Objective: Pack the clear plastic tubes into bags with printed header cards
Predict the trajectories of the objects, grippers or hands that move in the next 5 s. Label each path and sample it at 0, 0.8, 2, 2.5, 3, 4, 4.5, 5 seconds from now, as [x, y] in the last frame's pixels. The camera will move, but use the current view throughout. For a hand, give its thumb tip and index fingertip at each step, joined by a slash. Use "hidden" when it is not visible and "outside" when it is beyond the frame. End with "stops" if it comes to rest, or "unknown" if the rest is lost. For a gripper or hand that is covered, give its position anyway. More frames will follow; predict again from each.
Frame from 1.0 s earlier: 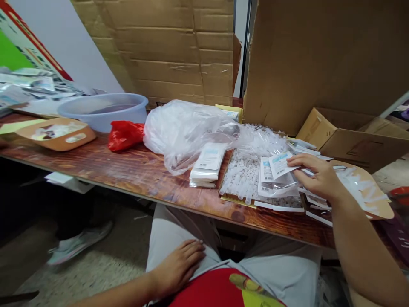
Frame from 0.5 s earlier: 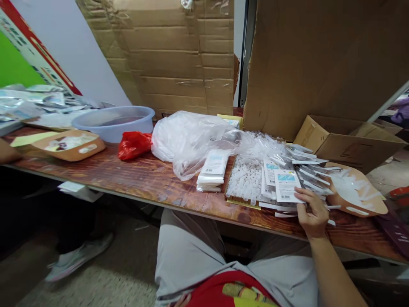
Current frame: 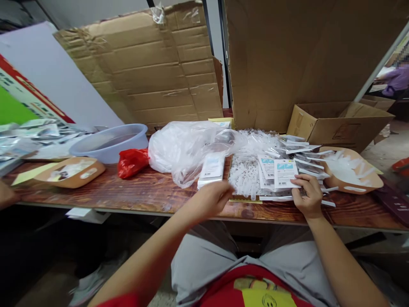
clear bag with printed header card: [286, 175] [288, 175] [289, 175] [292, 172] [292, 166] [290, 172] stops
handful of small clear plastic tubes: hidden hidden [264, 150] [331, 193] [299, 177] [258, 155] [255, 159] [246, 154]
left hand: [227, 195]/[232, 198] [246, 149]/[245, 151] [258, 144]/[267, 139] [335, 183]/[340, 176] [317, 171]/[319, 162] [257, 148]/[264, 147] [262, 153]/[259, 144] [248, 150]/[249, 142]
right hand: [295, 187]/[291, 184] [299, 186]/[294, 183] [300, 185]/[295, 182] [308, 179]/[315, 168] [297, 179]/[299, 169] [299, 184]/[294, 180] stops

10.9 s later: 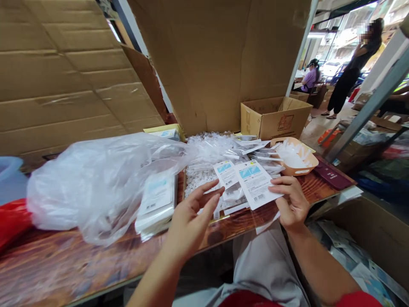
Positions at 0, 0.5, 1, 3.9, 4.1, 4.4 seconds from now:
clear bag with printed header card: [257, 184] [250, 204] [253, 251] [220, 241] [228, 241] [228, 231]
white adhesive backing strip: [268, 223] [270, 251] outside [238, 282] [247, 291] [241, 281]
left hand: [220, 193]/[218, 182] [243, 236]/[252, 221] [232, 275]/[239, 261] [215, 269]/[225, 263] [227, 281]/[228, 268] [226, 276]/[225, 269]
right hand: [277, 194]/[269, 191] [274, 210]/[266, 204] [272, 272]/[276, 247] unknown

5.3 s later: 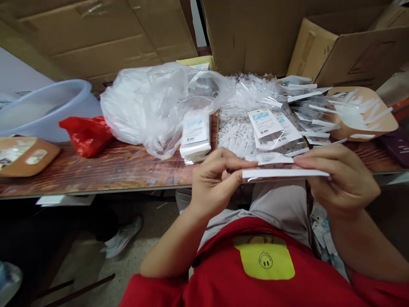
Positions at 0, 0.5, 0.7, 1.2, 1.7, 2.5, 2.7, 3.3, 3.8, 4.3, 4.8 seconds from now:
clear bag with printed header card: [273, 160] [290, 182] [299, 204] [297, 209] [338, 139] [300, 148] [300, 147] [302, 139] [302, 138] [330, 145] [333, 203]
white adhesive backing strip: [285, 174] [306, 124] [313, 142] [318, 156] [354, 136] hidden hidden [366, 125] hidden hidden hidden
left hand: [254, 168]/[256, 163] [284, 153]/[273, 148] [295, 165]/[282, 160] [298, 172]/[283, 170] [303, 143]/[295, 136] [299, 173]/[289, 178] [300, 172]/[294, 179] [300, 160]/[288, 164] [297, 157]/[282, 161] [314, 167]/[300, 172] [327, 206]/[318, 172]
right hand: [302, 168]/[297, 160] [317, 147]/[314, 149] [318, 180]/[304, 177] [306, 191]/[301, 194] [330, 145]/[330, 138] [300, 182]/[300, 182] [294, 182]/[297, 183] [390, 105]/[402, 108] [369, 99]/[379, 105] [347, 159]/[359, 140] [357, 175]/[354, 171]

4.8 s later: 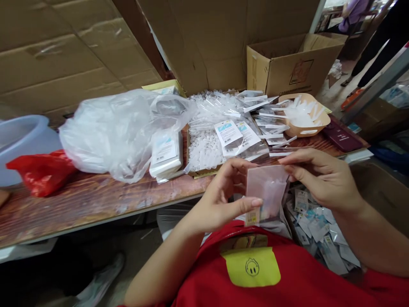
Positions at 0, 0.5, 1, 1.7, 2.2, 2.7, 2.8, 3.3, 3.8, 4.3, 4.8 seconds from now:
clear bag with printed header card: [266, 194] [260, 240] [257, 207] [253, 171] [255, 183] [253, 184] [254, 184] [256, 184] [257, 183] stops
left hand: [258, 198]/[253, 171] [259, 212]/[268, 214] [251, 183]/[251, 182] [235, 177]/[246, 176] [249, 207]/[249, 204] [248, 207]/[246, 206] [250, 206]/[246, 207] [252, 202]/[248, 206] [255, 202]/[244, 208] [257, 201]/[246, 208] [258, 201]/[248, 205]
right hand: [283, 168]/[279, 165] [270, 198]/[270, 202] [267, 179]/[268, 183] [279, 175]/[268, 170] [272, 198]/[271, 198] [272, 201]/[273, 203] [271, 201]/[273, 204] [272, 198]/[277, 204] [271, 194]/[279, 200] [267, 206]/[255, 194] [265, 196]/[255, 188]

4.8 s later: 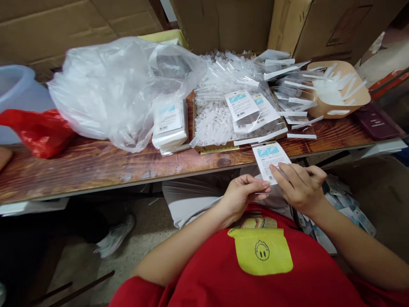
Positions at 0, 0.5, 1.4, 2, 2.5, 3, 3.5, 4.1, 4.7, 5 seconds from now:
clear bag with printed header card: [272, 162] [302, 180] [292, 207] [294, 166] [293, 162] [295, 160] [296, 168] [296, 170] [300, 177] [296, 182]
left hand: [272, 184]/[259, 186] [283, 173]/[288, 182] [301, 199]/[295, 189] [284, 169]/[283, 160] [289, 163]/[286, 155] [294, 170]/[288, 161] [287, 172]/[283, 174] [286, 173]/[275, 172] [278, 180]/[271, 184] [277, 177]/[274, 176]
right hand: [276, 179]/[267, 169] [302, 187]/[292, 172] [342, 250]/[304, 247] [305, 171]/[302, 159] [304, 140]/[308, 157] [308, 158]/[303, 163] [305, 170]/[300, 172] [315, 177]/[304, 171] [314, 179]/[304, 171] [316, 171]/[307, 174]

